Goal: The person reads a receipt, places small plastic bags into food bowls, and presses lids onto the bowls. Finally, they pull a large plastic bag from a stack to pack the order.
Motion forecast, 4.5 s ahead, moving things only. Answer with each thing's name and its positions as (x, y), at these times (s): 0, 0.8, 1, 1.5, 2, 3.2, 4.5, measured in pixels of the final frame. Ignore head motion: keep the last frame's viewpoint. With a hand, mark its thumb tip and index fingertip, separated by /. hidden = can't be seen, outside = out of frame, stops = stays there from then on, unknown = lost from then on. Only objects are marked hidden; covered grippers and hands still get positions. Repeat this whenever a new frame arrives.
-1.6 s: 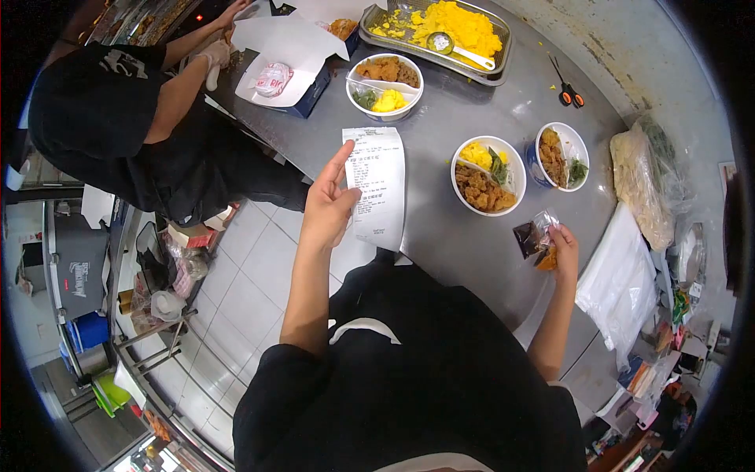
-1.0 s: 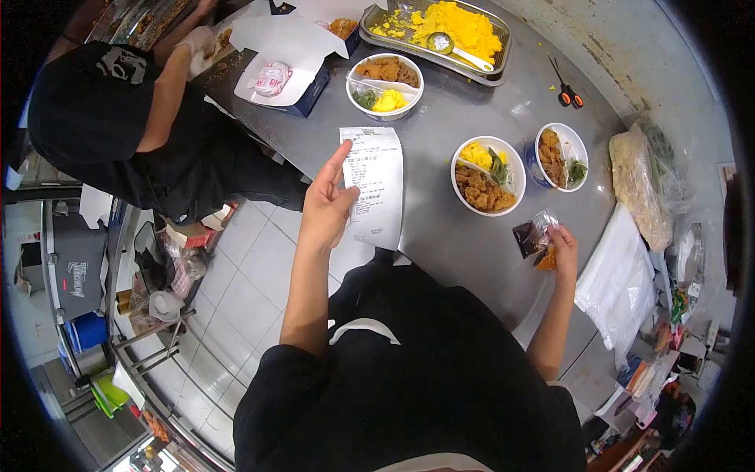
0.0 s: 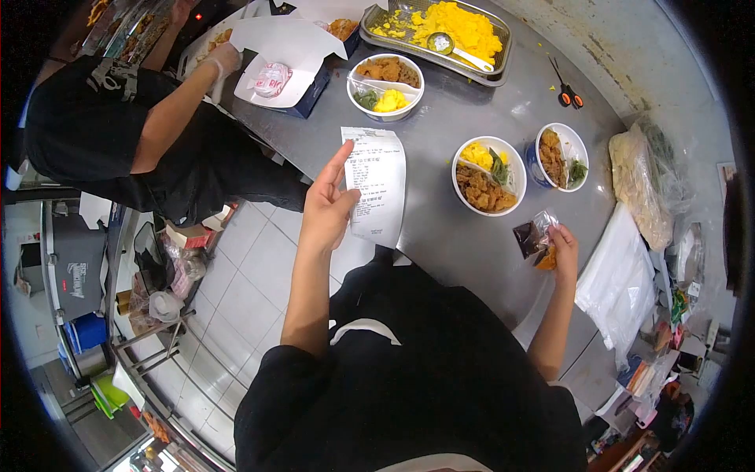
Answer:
long white paper receipt: (376, 185) (375, 186) (376, 187) (376, 186) (377, 187) (376, 181) (352, 184)
small bag of dark sauce: (532, 235) (532, 236) (532, 236) (531, 235) (530, 235) (582, 203) (545, 186)
small bag of orange sauce: (547, 256) (547, 257) (547, 258) (546, 258) (546, 258) (600, 245) (572, 234)
left hand: (360, 196)/(349, 144) (354, 202)/(347, 146) (355, 204)/(349, 144) (354, 207)/(349, 146) (355, 207)/(349, 146) (352, 204)/(345, 143) (331, 218)/(325, 157)
right hand: (553, 228)/(548, 229) (552, 228)/(548, 230) (552, 228)/(548, 230) (552, 228)/(547, 230) (552, 228)/(547, 230) (609, 210)/(600, 213) (575, 195)/(567, 197)

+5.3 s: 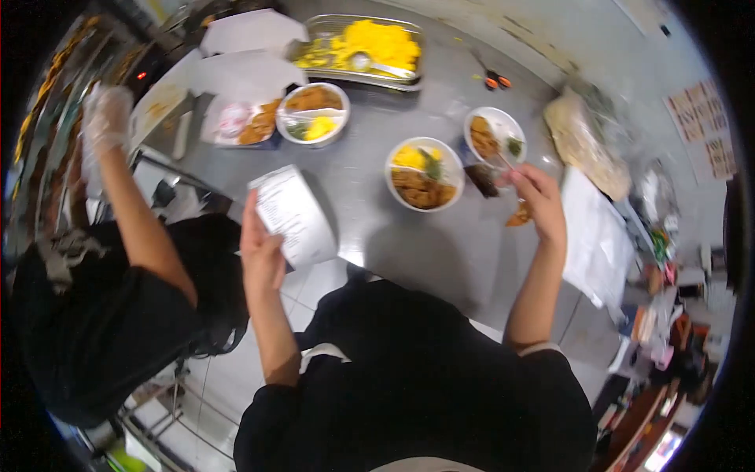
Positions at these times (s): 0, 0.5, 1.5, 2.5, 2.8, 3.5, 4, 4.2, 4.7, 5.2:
long white paper receipt: (293, 216) (306, 223) (295, 229) (269, 228) (270, 229) (290, 224) (303, 230) (304, 232) (305, 237) (306, 239)
small bag of dark sauce: (484, 178) (505, 202) (438, 160) stops
small bag of orange sauce: (519, 214) (530, 236) (439, 128) (293, 126) stops
left hand: (285, 242)/(259, 189) (292, 238)/(280, 192) (288, 251)/(266, 204) (267, 255)/(239, 210) (268, 262)/(238, 208) (293, 270)/(268, 220) (300, 262)/(279, 227) (302, 263)/(296, 230) (305, 268)/(298, 239) (308, 272)/(302, 242)
right hand: (514, 176)/(507, 179) (528, 201)/(521, 205) (440, 101)/(425, 99) (291, 130)/(291, 127) (287, 136)/(286, 126) (299, 218)/(294, 163) (314, 228)/(309, 172) (316, 230)/(310, 173) (316, 233)/(311, 178) (318, 235)/(310, 182)

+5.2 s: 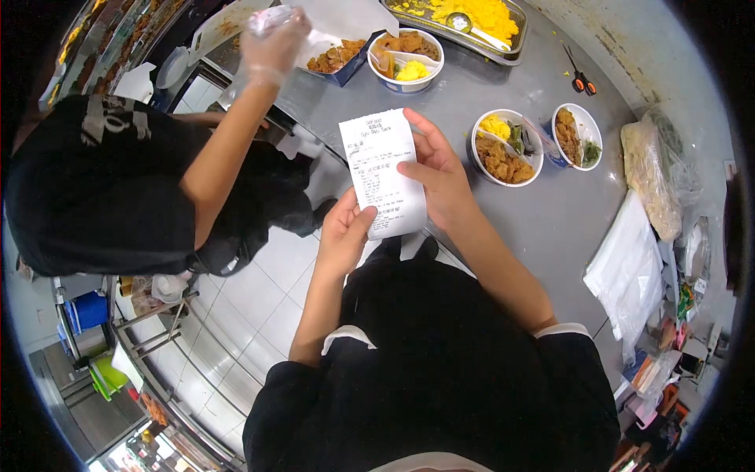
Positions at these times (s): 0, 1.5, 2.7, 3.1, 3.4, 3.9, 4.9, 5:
long white paper receipt: (383, 173) (393, 166) (399, 243) (359, 337) (323, 414) outside outside outside
left hand: (375, 209)/(374, 177) (385, 216)/(391, 189) (405, 289)/(405, 260) (377, 363)/(373, 342) (347, 427)/(340, 412) outside outside outside
right hand: (401, 170)/(404, 115) (408, 148)/(411, 98) (407, 222)/(395, 164) (353, 322)/(325, 275) (313, 411)/(279, 385) outside outside outside

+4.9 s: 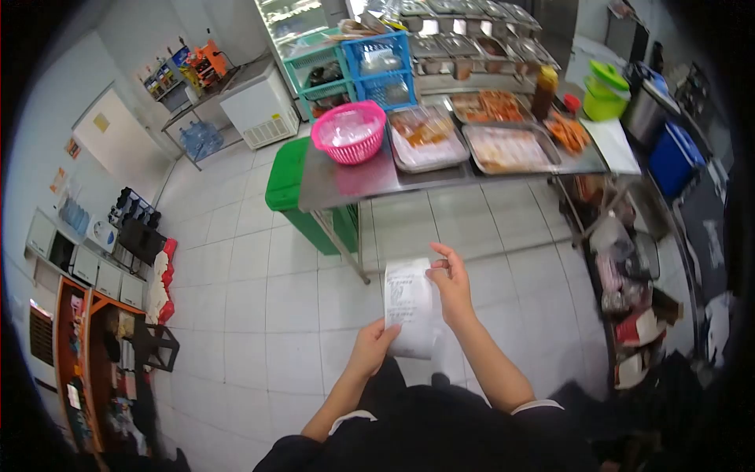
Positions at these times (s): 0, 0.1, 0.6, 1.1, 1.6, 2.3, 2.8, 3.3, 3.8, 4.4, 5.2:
long white paper receipt: (409, 307) (382, 286) (314, 185) (331, 182) (458, 387) outside hidden hidden hidden hidden hidden
small bag of brown sauce: hidden hidden hidden (293, 25) (560, 464) hidden hidden hidden hidden hidden hidden
left hand: (398, 325)/(406, 317) (374, 291)/(382, 286) (305, 193)/(314, 194) (319, 188)/(323, 196) (449, 371)/(456, 376) outside unknown
right hand: (431, 272)/(433, 244) (405, 209)/(401, 193) (296, 40)/(298, 39) (293, 22)/(297, 22) outside unknown

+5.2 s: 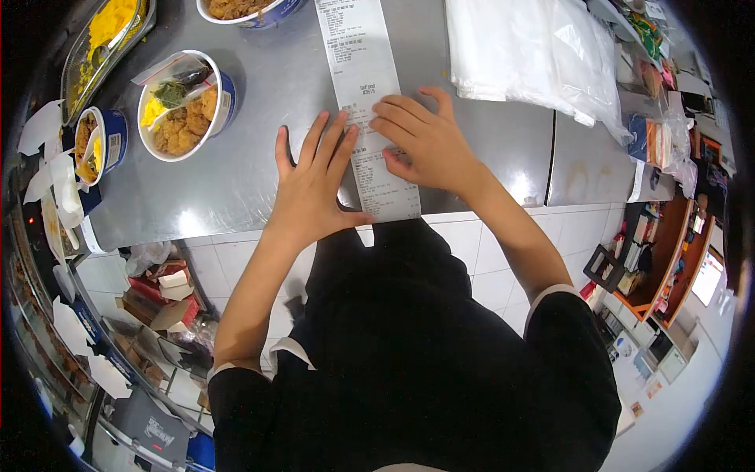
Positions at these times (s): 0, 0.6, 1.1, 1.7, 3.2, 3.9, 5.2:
long white paper receipt: (368, 100) (365, 99) (365, 99) (365, 96) (371, 128) (365, 108) (391, 110)
left hand: (365, 220)/(355, 128) (366, 218)/(351, 123) (370, 212)/(355, 122) (371, 216)/(354, 124) (384, 213)/(363, 157) (375, 169)/(350, 122) (119, 172)/(140, 144)
right hand: (394, 150)/(381, 125) (392, 157)/(380, 133) (393, 151)/(379, 125) (387, 191)/(389, 177) (385, 150)/(380, 128) (361, 105)/(364, 84) (268, 68)/(255, 59)

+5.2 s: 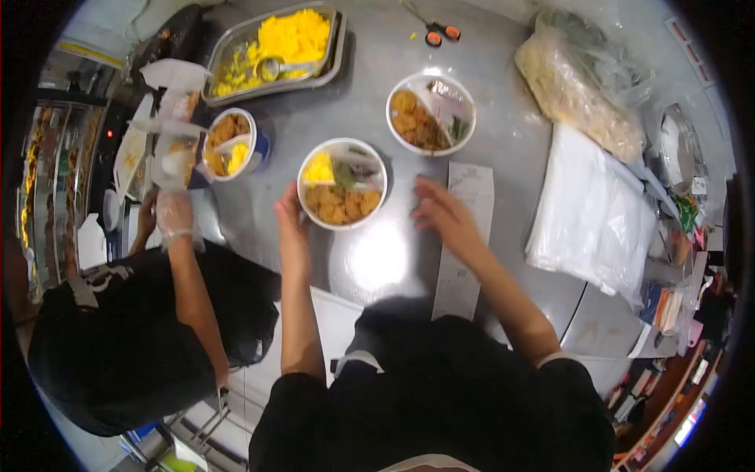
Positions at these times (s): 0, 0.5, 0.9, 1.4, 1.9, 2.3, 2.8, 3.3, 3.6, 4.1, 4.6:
clear round plastic lids: hidden hidden hidden hidden (618, 247) (593, 254) (569, 251) (436, 114) (444, 111) (518, 111) (527, 124)
left hand: (274, 203)/(289, 184) (428, 271)/(420, 246) (480, 276)/(478, 231) (515, 277)/(516, 235) (614, 231)/(605, 212) (582, 264)/(583, 243) (557, 272)/(560, 245) (397, 98)/(383, 98) (412, 101)/(400, 104) (465, 161)/(450, 162) (468, 130)/(454, 132)
right hand: (425, 203)/(415, 187) (680, 185)/(678, 177) (659, 320)/(658, 314) (650, 227)/(655, 227) (636, 267)/(632, 264) (614, 247)/(614, 238) (596, 235)/(593, 228) (477, 101)/(483, 99) (484, 99)/(486, 100) (534, 113)/(521, 111) (542, 132)/(531, 130)

